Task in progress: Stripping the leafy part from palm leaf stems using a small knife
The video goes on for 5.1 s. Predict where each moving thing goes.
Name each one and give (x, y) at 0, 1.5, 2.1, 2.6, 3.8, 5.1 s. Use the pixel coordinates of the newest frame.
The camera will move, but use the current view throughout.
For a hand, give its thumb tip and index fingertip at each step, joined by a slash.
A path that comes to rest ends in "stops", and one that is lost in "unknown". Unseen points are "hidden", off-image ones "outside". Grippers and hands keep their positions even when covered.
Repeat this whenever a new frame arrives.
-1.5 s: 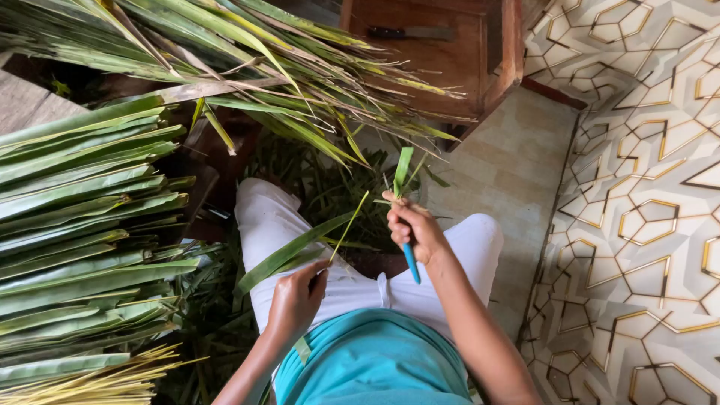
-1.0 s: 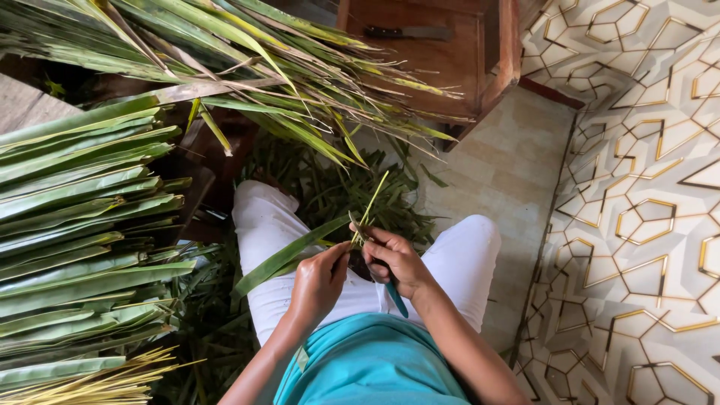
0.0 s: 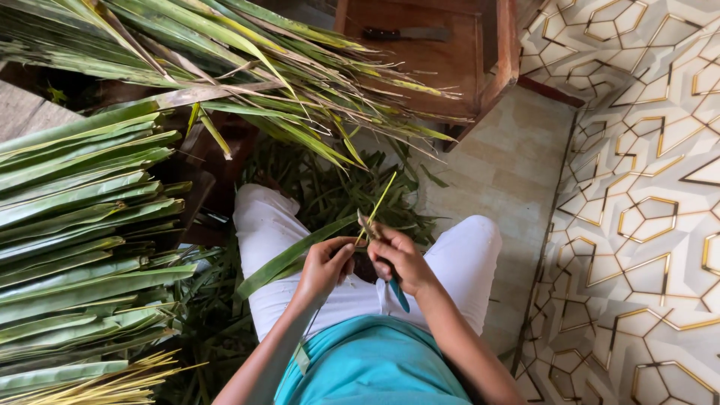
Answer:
small blue-handled knife: (385, 266) (413, 226) (387, 266) (402, 257) (389, 263) (440, 269)
thin yellow-green palm midrib: (360, 236) (350, 263) (356, 248) (341, 256) (347, 252) (214, 258)
left hand: (352, 246)/(361, 241) (341, 278)/(347, 269) (349, 265)/(353, 252) (335, 270)/(339, 257) (340, 268)/(346, 258) (226, 262)/(237, 254)
right hand: (370, 242)/(364, 224) (405, 196)/(396, 180) (372, 232)/(366, 236) (388, 225)/(380, 203) (376, 231)/(368, 221) (434, 244)/(422, 224)

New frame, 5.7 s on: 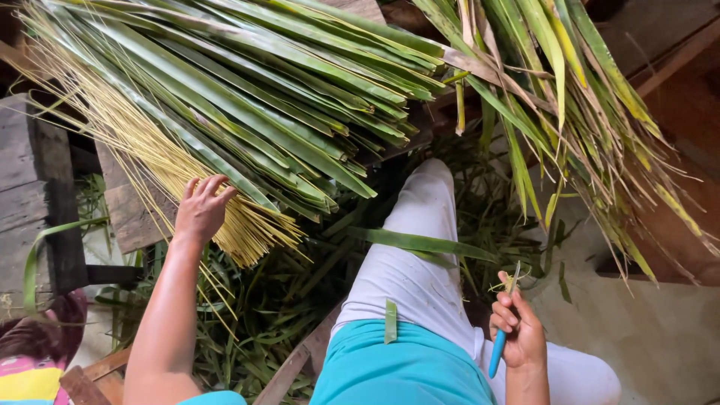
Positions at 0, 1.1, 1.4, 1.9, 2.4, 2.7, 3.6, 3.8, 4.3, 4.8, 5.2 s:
small blue-handled knife: (505, 321) (461, 302) (462, 303) (466, 307) (469, 309) (474, 330) (482, 332) (477, 328) (480, 317) (482, 322) (486, 322)
long green palm leaflet with midrib: (236, 121) (236, 121) (185, 150) (281, 128) (520, 145) (527, 148) (696, 251) (668, 233) (607, 192) (640, 208) (584, 181)
left hand: (219, 200)/(236, 187) (313, 185)/(309, 186) (299, 188)/(291, 177) (423, 221)/(435, 220) (435, 263)/(432, 231) (436, 257)/(439, 243) (469, 287)/(455, 300) (460, 282)/(454, 298) (472, 269)/(472, 283) (463, 274)/(453, 278) (460, 284)/(451, 283)
right hand: (514, 293)/(501, 274) (465, 271)/(451, 255) (465, 274)/(452, 257) (470, 278)/(454, 261) (470, 288)/(470, 265) (469, 301)/(474, 258) (467, 304)/(464, 284) (461, 304)/(459, 277) (469, 282)/(464, 270) (471, 281)/(471, 285) (475, 277)/(476, 277)

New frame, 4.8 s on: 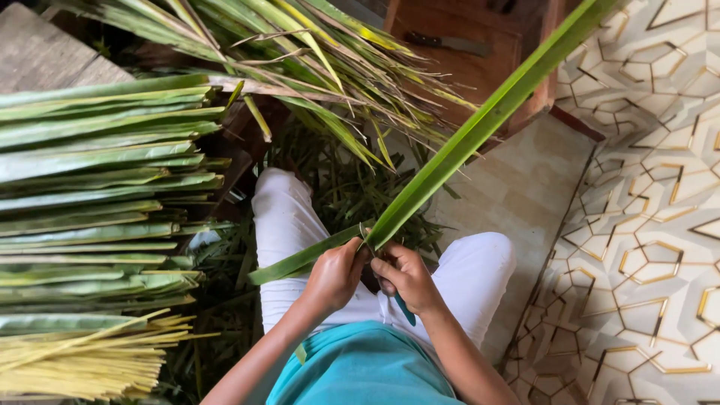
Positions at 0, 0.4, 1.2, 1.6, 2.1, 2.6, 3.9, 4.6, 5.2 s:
small blue-handled knife: (394, 289) (401, 283) (411, 268) (388, 277) (393, 269) (382, 275) (384, 275) (392, 266) (405, 256)
long green palm leaflet with midrib: (478, 126) (434, 121) (430, 180) (430, 167) (420, 175) (392, 200) (369, 230) (361, 243) (360, 250)
left hand: (366, 252)/(361, 259) (369, 260)/(363, 262) (357, 293)/(349, 264) (373, 250)/(365, 220) (338, 279)/(337, 265) (360, 260)/(358, 242) (353, 279)/(346, 275) (353, 281)/(345, 275) (346, 275)/(342, 278)
right hand: (370, 258)/(372, 261) (377, 248)/(377, 249) (402, 237)/(403, 223) (379, 248)/(378, 240) (382, 244)/(380, 230) (369, 252)/(364, 238) (373, 244)/(369, 228) (384, 238)/(380, 224) (396, 226)/(394, 213)

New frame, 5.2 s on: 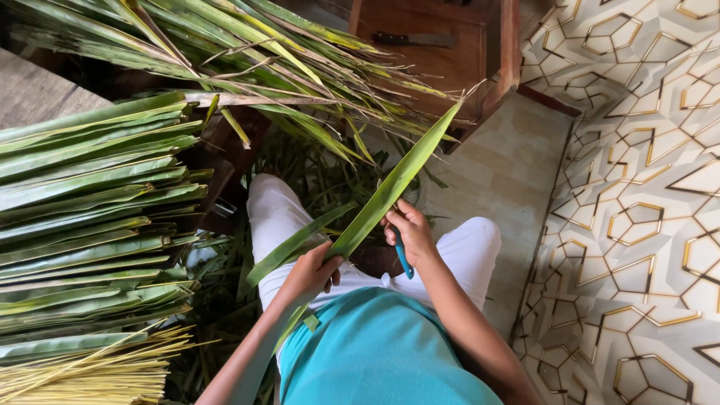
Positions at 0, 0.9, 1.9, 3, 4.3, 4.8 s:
small blue-handled knife: (398, 241) (403, 237) (418, 221) (395, 227) (385, 257) (392, 244)
long green palm leaflet with midrib: (352, 236) (355, 242) (339, 240) (352, 237) (362, 227) (368, 226)
left hand: (341, 261)/(338, 264) (357, 257)/(354, 253) (336, 246)/(335, 251) (349, 242)/(357, 236) (368, 223)/(371, 229) (366, 225)/(372, 231)
right hand: (387, 212)/(384, 201) (395, 212)/(392, 205) (409, 195)/(410, 179) (382, 208)/(391, 186) (375, 241)/(369, 215) (385, 226)/(381, 204)

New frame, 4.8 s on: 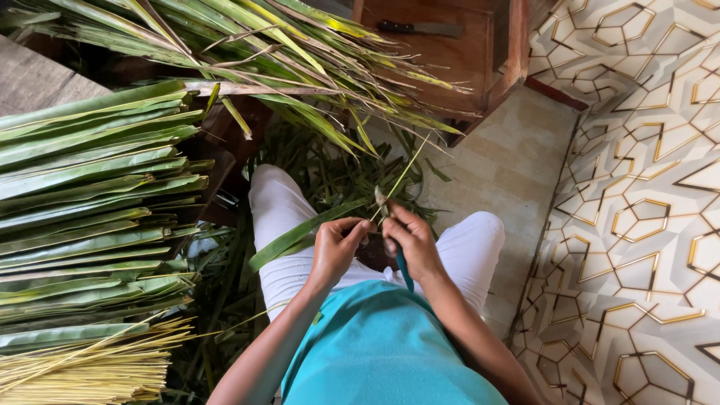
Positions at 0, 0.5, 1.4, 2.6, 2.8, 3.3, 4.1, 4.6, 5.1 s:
small blue-handled knife: (394, 240) (438, 198) (402, 238) (407, 240) (420, 228) (423, 227) (401, 245) (432, 222) (401, 249)
long green palm leaflet with midrib: (369, 222) (347, 236) (359, 230) (366, 228) (356, 235) (346, 227) (365, 227) (344, 242) (363, 233)
left hand: (367, 220)/(373, 227) (347, 230)/(348, 249) (355, 231)/(361, 237) (363, 228)/(368, 237) (354, 237)/(357, 246) (345, 227)/(352, 237) (365, 230)/(369, 230) (342, 247)/(349, 251) (360, 236)/(365, 240)
right hand: (386, 221)/(383, 199) (438, 175)/(436, 155) (390, 215)/(384, 193) (397, 218)/(392, 194) (409, 204)/(405, 179) (414, 197)/(408, 195) (389, 223)/(383, 199) (423, 193)/(421, 166) (386, 224)/(380, 202)

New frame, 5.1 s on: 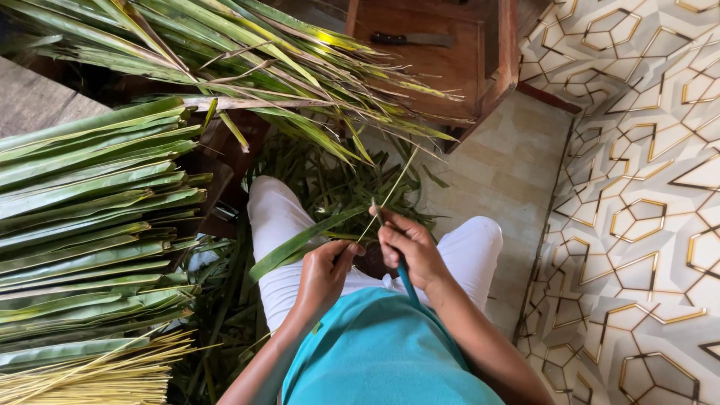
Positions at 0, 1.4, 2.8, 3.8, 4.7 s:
small blue-handled knife: (397, 255) (407, 240) (401, 246) (399, 263) (425, 249)
long green palm leaflet with midrib: (359, 241) (354, 250) (356, 245) (357, 241) (344, 242)
right hand: (382, 231)/(375, 210) (393, 216)/(386, 197) (391, 221)/(386, 201) (384, 238)/(382, 207) (409, 216)/(402, 189)

